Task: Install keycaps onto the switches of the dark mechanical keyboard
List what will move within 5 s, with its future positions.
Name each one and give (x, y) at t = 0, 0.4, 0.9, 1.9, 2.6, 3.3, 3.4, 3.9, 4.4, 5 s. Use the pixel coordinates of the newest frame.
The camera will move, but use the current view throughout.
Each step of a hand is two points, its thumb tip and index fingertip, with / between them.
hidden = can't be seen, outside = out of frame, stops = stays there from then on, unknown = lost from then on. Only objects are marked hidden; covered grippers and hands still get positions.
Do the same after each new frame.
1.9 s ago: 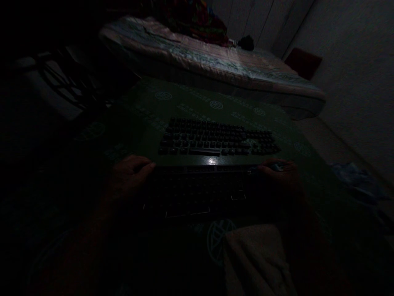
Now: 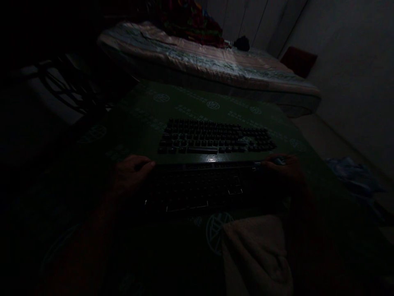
small blue cleaning brush: (275, 162) (270, 165) (264, 165) (273, 162) (268, 166) (272, 165) stops
right hand: (261, 163)/(264, 165) (255, 166)/(258, 167) (252, 167)/(254, 168) (258, 165)/(261, 166) (253, 169)/(255, 169) (258, 168)/(260, 168) (259, 167)/(261, 167) (261, 167)/(264, 167) (259, 165)/(261, 166) (257, 166)/(260, 167)

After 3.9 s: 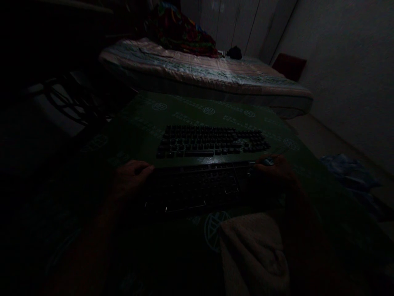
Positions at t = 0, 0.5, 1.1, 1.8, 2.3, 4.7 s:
small blue cleaning brush: (267, 163) (265, 163) (265, 163) (272, 159) (276, 158) (279, 158)
right hand: (255, 166)/(257, 166) (252, 165)/(255, 166) (251, 166)/(254, 167) (260, 161)/(263, 163) (264, 160)/(266, 162) (270, 161)/(273, 164)

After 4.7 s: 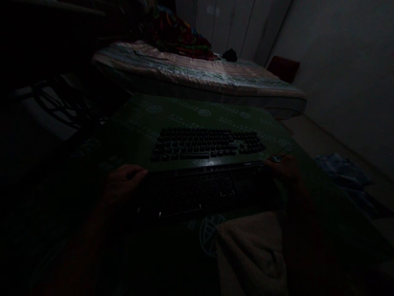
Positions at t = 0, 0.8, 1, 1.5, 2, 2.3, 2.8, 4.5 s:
right hand: (265, 162)/(269, 166) (263, 166)/(264, 166) (266, 166)/(267, 166) (263, 165)/(264, 166) (258, 166)/(260, 167) (261, 167)/(263, 167) (267, 165)/(268, 166) (270, 169)/(272, 169)

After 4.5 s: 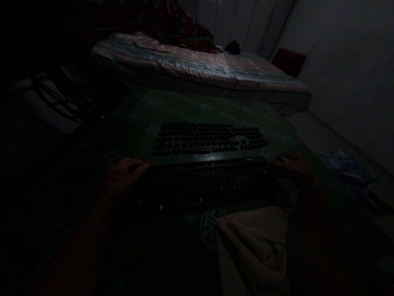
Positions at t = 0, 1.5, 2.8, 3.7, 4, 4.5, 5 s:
small blue cleaning brush: (282, 160) (267, 158) (262, 154) (144, 189) (148, 188) (150, 189) (152, 187)
left hand: (147, 165)/(146, 167) (147, 166)/(145, 168) (144, 167)/(147, 169) (139, 168)/(146, 169) (140, 168)/(146, 169) (141, 169)/(146, 169) (145, 173)/(147, 169)
right hand: (271, 164)/(274, 165) (256, 162)/(258, 163) (250, 158)/(253, 158) (125, 198)/(135, 197) (129, 195)/(140, 195) (130, 196)/(142, 196) (132, 196)/(143, 197)

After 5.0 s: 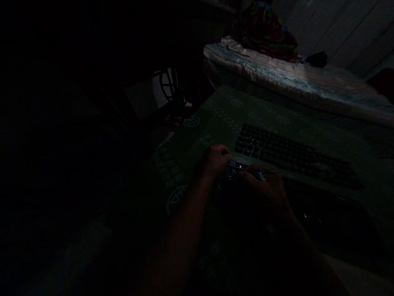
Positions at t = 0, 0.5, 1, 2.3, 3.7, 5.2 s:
small blue cleaning brush: (255, 174) (247, 179) (251, 181) (253, 183) (248, 183) (250, 169)
right hand: (239, 175)/(240, 179) (234, 179)/(236, 183) (236, 183)/(238, 185) (234, 188)/(236, 190) (233, 189)/(236, 191) (237, 173)/(239, 176)

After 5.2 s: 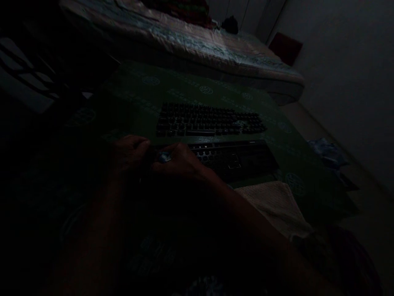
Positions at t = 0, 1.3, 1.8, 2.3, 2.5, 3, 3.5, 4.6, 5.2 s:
small blue cleaning brush: (164, 157) (163, 154) (166, 151) (166, 153) (173, 153) (168, 157) (167, 162) (173, 156) (176, 158)
left hand: (147, 144)/(149, 144) (151, 145)/(151, 145) (152, 144)/(152, 145) (153, 144)/(153, 146) (153, 145)/(154, 149) (154, 147)/(155, 151) stops
right hand: (148, 168)/(153, 170) (148, 159)/(155, 164) (152, 155)/(158, 162) (148, 156)/(161, 164) (154, 156)/(166, 163) (148, 162)/(159, 167) (147, 166)/(157, 168) (157, 163)/(168, 166) (159, 167)/(168, 169)

